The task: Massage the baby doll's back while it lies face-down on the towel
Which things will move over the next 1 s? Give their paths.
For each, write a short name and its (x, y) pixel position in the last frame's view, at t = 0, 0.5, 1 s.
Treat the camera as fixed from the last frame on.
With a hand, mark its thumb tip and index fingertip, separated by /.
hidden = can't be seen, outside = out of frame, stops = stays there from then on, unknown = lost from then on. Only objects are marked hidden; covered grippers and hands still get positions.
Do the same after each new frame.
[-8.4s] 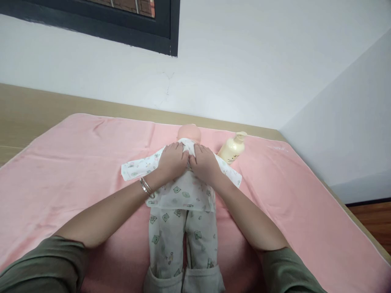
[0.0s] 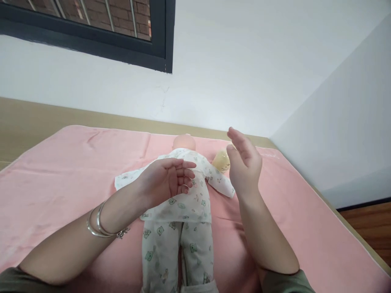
right hand: (229, 146)/(229, 129) (238, 137)/(239, 141) (255, 121)/(240, 131)

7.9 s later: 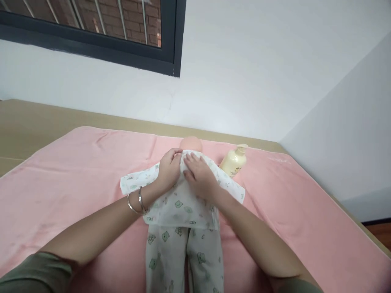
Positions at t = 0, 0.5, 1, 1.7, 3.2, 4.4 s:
left hand: (178, 154)/(183, 152) (177, 159)/(182, 154) (177, 160)/(182, 157) (178, 159)/(184, 159) (176, 162)/(182, 157) (185, 165)/(186, 165)
right hand: (186, 168)/(183, 157) (184, 170)/(181, 157) (183, 176)/(177, 162) (184, 171)/(181, 157) (177, 184)/(176, 165) (192, 165)/(195, 163)

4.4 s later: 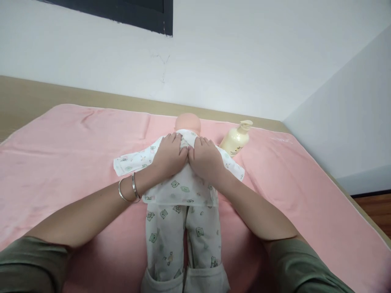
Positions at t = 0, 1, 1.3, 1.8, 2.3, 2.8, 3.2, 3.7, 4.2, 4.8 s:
left hand: (183, 146)/(184, 145) (188, 151)/(185, 152) (177, 142)/(180, 146) (179, 143)/(182, 141) (181, 145)/(181, 147) (179, 140)/(178, 147) (183, 147)/(180, 153) (184, 146)/(183, 153) (182, 145)/(183, 146) (183, 144)/(183, 145)
right hand: (190, 145)/(194, 143) (193, 141)/(194, 143) (187, 150)/(189, 140) (191, 141)/(191, 141) (189, 142)/(192, 142) (186, 148)/(187, 138) (192, 140)/(194, 140) (192, 141)/(193, 143) (193, 148)/(191, 152) (190, 149)/(187, 139)

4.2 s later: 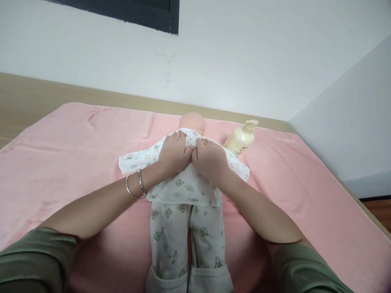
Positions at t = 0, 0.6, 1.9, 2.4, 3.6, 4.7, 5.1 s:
right hand: (198, 148)/(196, 152) (194, 149)/(192, 139) (196, 144)/(196, 141) (194, 144)/(193, 138) (191, 149)/(194, 136) (195, 142)/(194, 133) (194, 143)/(195, 132)

